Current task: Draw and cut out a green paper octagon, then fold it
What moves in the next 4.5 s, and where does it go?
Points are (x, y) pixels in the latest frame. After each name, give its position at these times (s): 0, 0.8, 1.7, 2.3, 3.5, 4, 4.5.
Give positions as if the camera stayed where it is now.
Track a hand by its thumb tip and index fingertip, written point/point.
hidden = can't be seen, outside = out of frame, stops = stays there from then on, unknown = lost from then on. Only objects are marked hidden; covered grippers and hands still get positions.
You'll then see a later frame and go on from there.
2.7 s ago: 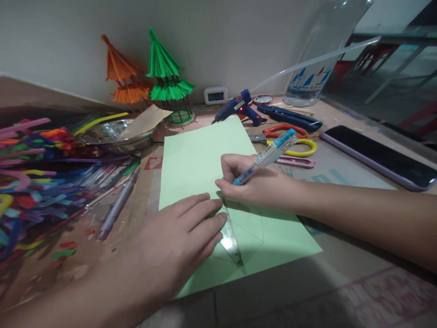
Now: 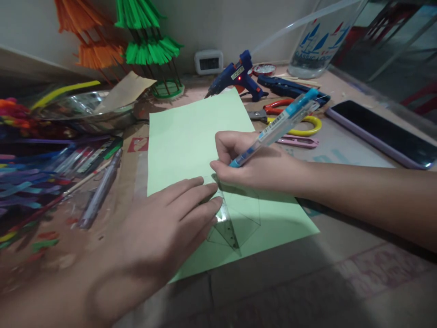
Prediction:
clear triangle ruler: (223, 217) (224, 219) (224, 219) (224, 219) (205, 205) stops
blue mechanical pencil: (272, 129) (274, 126) (276, 124) (280, 125) (256, 144) (265, 165) (243, 151)
left hand: (213, 217)/(217, 208) (212, 217)/(220, 204) (213, 215)/(220, 204) (212, 215)/(221, 204) (173, 167)/(166, 142) (171, 166)/(168, 146) (216, 248)/(218, 213)
right hand: (213, 166)/(231, 166) (212, 162)/(232, 162) (215, 161)/(234, 161) (214, 159)/(233, 159) (246, 135)/(254, 123) (261, 150)/(253, 140) (240, 140)/(238, 130)

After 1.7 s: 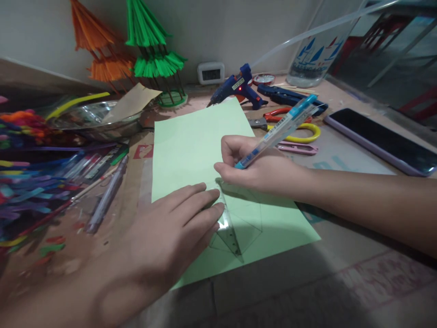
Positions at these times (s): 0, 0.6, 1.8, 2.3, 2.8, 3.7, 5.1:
light green paper sheet: (212, 176) (212, 176) (213, 177) (213, 175) (209, 183) (203, 185) (203, 185)
clear triangle ruler: (226, 225) (226, 225) (207, 210) (207, 210) (207, 210) (256, 221) (240, 222)
blue mechanical pencil: (274, 133) (278, 134) (256, 151) (266, 171) (244, 157) (239, 158) (313, 144)
left hand: (215, 221)/(222, 210) (214, 221)/(222, 210) (176, 173)/(169, 149) (174, 172)/(172, 153) (218, 254)/(220, 219) (217, 219)/(243, 217) (222, 231)/(238, 220)
right hand: (217, 168)/(235, 168) (216, 166)/(234, 166) (246, 143)/(254, 130) (261, 157)/(253, 148) (241, 147)/(239, 138) (241, 146)/(240, 138) (246, 149)/(242, 167)

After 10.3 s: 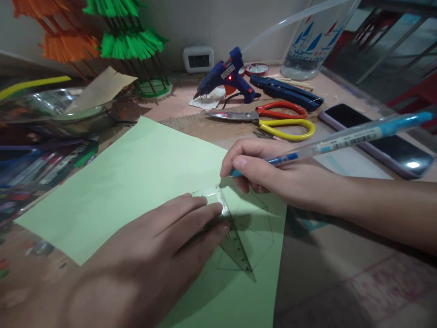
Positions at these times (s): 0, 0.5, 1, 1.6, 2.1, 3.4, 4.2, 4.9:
light green paper sheet: (178, 189) (178, 189) (178, 189) (178, 189) (178, 189) (178, 189) (178, 189) (183, 230)
clear triangle ruler: (230, 235) (232, 236) (231, 237) (231, 237) (231, 237) (225, 241) (205, 227) (205, 227)
blue mechanical pencil: (318, 149) (315, 150) (308, 152) (301, 153) (299, 153) (294, 156) (301, 137) (311, 157)
left hand: (203, 244)/(230, 231) (212, 243)/(226, 230) (212, 239)/(228, 228) (217, 241)/(232, 234) (216, 240)/(230, 232) (206, 243)/(221, 232) (140, 152)/(136, 127) (149, 155)/(144, 117)
right hand: (228, 162)/(223, 176) (228, 161)/(224, 175) (220, 181)/(241, 178) (222, 180)/(242, 180) (221, 181)/(240, 180) (223, 181)/(240, 179) (229, 143)/(236, 158) (229, 158)/(232, 167)

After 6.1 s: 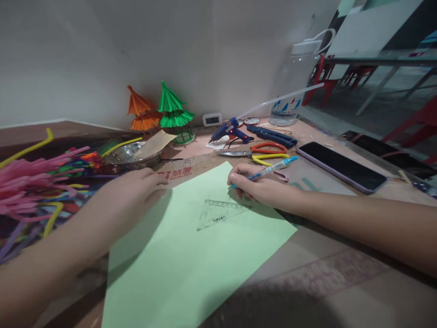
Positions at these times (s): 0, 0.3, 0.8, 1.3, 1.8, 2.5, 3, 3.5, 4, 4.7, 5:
light green paper sheet: (202, 248) (203, 254) (203, 254) (203, 254) (203, 254) (197, 237) (199, 251) (207, 257) stops
clear triangle ruler: (216, 212) (227, 210) (221, 213) (227, 231) (221, 231) (221, 231) (221, 231) (227, 223) stops
blue mechanical pencil: (264, 172) (264, 172) (282, 159) (274, 167) (273, 167) (275, 168) (270, 170) (268, 170) (270, 168) stops
right hand: (226, 175)/(233, 186) (229, 179)/(235, 190) (238, 158)/(242, 170) (234, 167)/(238, 178) (233, 170)/(236, 179) (234, 169)/(237, 179) (230, 174)/(235, 182) (229, 174)/(234, 183) (228, 174)/(235, 183) (227, 177)/(233, 186) (228, 177)/(234, 186)

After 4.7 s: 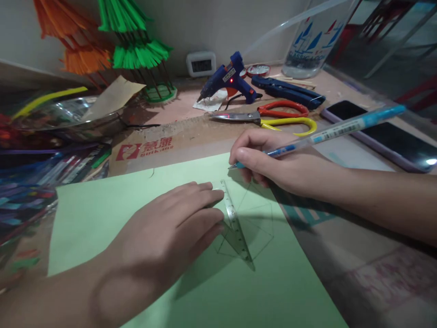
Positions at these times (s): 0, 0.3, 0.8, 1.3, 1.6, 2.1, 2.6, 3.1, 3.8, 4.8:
blue mechanical pencil: (311, 139) (313, 139) (314, 140) (311, 141) (310, 142) (308, 142) (308, 142) (310, 143) (304, 143) (300, 149)
left hand: (219, 222)/(221, 218) (219, 221)/(221, 196) (217, 221)/(221, 207) (218, 223)/(217, 218) stops
right hand: (228, 153)/(236, 167) (228, 153)/(237, 167) (228, 155)/(234, 165) (227, 154)/(233, 166) (227, 155)/(234, 165) (229, 155)/(235, 166) (227, 156)/(235, 166) (229, 160)/(234, 161) (227, 172)/(247, 172) (227, 173)/(245, 173)

